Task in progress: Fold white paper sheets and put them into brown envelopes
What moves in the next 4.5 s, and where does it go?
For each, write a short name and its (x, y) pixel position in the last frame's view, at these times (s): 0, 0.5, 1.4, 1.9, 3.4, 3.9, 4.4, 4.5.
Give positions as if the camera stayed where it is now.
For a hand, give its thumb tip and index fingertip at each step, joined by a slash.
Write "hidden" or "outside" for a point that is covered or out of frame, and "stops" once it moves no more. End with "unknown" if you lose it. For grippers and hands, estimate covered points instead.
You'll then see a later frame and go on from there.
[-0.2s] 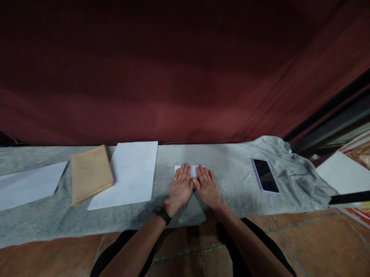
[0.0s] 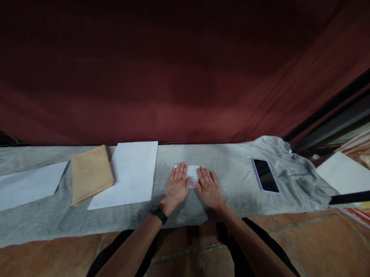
small folded white paper: (190, 176) (191, 176) (190, 177) (189, 176) (192, 168) (193, 173) (190, 176) (191, 176)
left hand: (189, 179)/(186, 167) (188, 179)/(188, 167) (188, 182)/(184, 169) (192, 185)/(193, 173) (180, 163)/(182, 165) (184, 175)/(184, 167) (178, 172)/(182, 164) (183, 173)/(186, 166)
right hand: (196, 184)/(198, 170) (193, 201)/(191, 185) (203, 182)/(203, 170) (197, 184)/(195, 172) (196, 174)/(193, 166) (204, 170)/(204, 169) (203, 179)/(204, 183) (203, 179)/(204, 183)

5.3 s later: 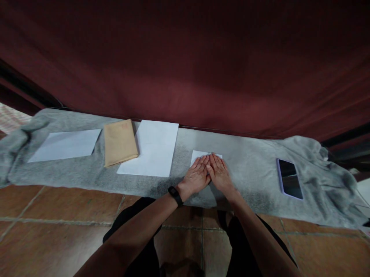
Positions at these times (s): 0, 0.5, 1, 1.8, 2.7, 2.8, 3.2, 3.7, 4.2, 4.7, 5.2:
left hand: (211, 175)/(212, 161) (208, 173)/(210, 160) (201, 165)/(199, 152) (202, 168)/(205, 157) (201, 167)/(195, 154) (201, 167)/(195, 153) (205, 169)/(207, 158) (201, 162)/(198, 151) (198, 158)/(198, 146) (194, 157)/(195, 144) (199, 165)/(203, 155)
right hand: (208, 167)/(209, 156) (209, 168)/(211, 157) (210, 168)/(217, 157) (206, 167)/(208, 157) (212, 169)/(219, 158) (213, 170)/(220, 158) (209, 169)/(211, 158) (213, 165)/(214, 155) (216, 159)/(213, 155) (216, 157)/(214, 149) (205, 167)/(206, 156)

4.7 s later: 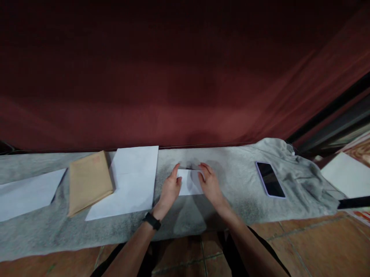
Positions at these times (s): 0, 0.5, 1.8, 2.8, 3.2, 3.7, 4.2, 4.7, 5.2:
small folded white paper: (190, 182) (191, 181) (201, 167) (208, 159) (194, 171) (192, 182) stops
left hand: (179, 178)/(178, 165) (185, 186)/(188, 174) (191, 180)/(184, 165) (186, 168)/(189, 164) (186, 177)/(180, 164) (179, 184)/(183, 173) (197, 193)/(198, 181) (203, 199)/(201, 182) (202, 199)/(202, 182)
right hand: (200, 173)/(197, 166) (192, 187)/(190, 175) (214, 168)/(214, 170) (211, 166)/(204, 162) (212, 171)/(212, 169) (209, 186)/(208, 176) (209, 187)/(206, 179) (195, 187)/(192, 177) (196, 187)/(195, 176)

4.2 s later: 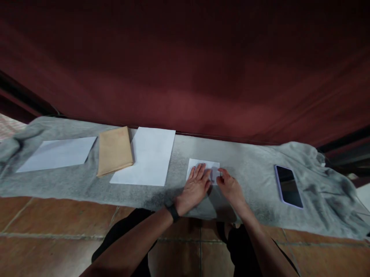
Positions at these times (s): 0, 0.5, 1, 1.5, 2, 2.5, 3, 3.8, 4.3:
small folded white paper: (203, 172) (203, 172) (203, 172) (203, 171) (202, 171) (210, 160) (205, 174) stops
left hand: (207, 182)/(210, 171) (211, 189)/(212, 173) (211, 188)/(213, 172) (198, 174)/(197, 162) (194, 165)/(195, 157) (197, 157)/(198, 158) (195, 182)/(200, 183) (206, 183)/(204, 167) (203, 179)/(202, 165)
right hand: (220, 178)/(217, 170) (206, 175)/(204, 166) (207, 176)/(207, 165) (208, 178)/(212, 166) (213, 173)/(214, 163) (221, 166)/(219, 157) (222, 173)/(214, 168) (209, 180)/(211, 167) (218, 177)/(217, 167)

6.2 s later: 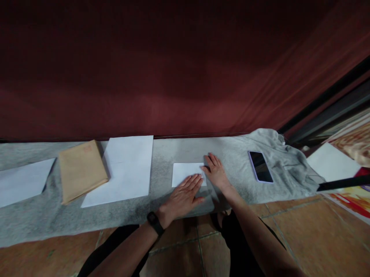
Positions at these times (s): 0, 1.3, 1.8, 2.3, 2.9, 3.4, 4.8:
small folded white paper: (189, 175) (188, 174) (199, 162) (191, 169) (188, 171) (190, 175) (184, 175)
left hand: (204, 200)/(204, 181) (178, 171)/(178, 162) (182, 165)/(180, 157) (180, 170)/(185, 162) (196, 183)/(197, 170) (199, 193)/(201, 177) (185, 182)/(178, 167)
right hand: (203, 167)/(205, 157) (184, 191)/(187, 171) (203, 162)/(196, 161) (201, 166)/(202, 166) (197, 176)/(198, 174) (203, 179)/(203, 183) (190, 177)/(192, 164)

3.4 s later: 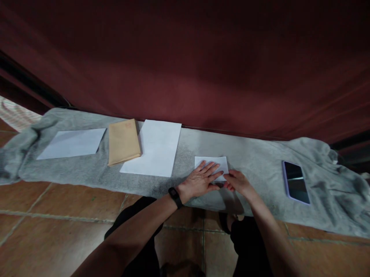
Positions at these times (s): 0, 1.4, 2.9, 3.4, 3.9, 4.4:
left hand: (219, 189)/(222, 174) (205, 174)/(201, 158) (195, 179)/(198, 169) (208, 177)/(209, 165) (205, 173)/(203, 160) (210, 179)/(204, 161)
right hand: (224, 176)/(223, 180) (211, 171)/(215, 159) (217, 171)/(223, 161) (215, 171)/(217, 162) (209, 169)/(214, 160) (226, 166)/(227, 162)

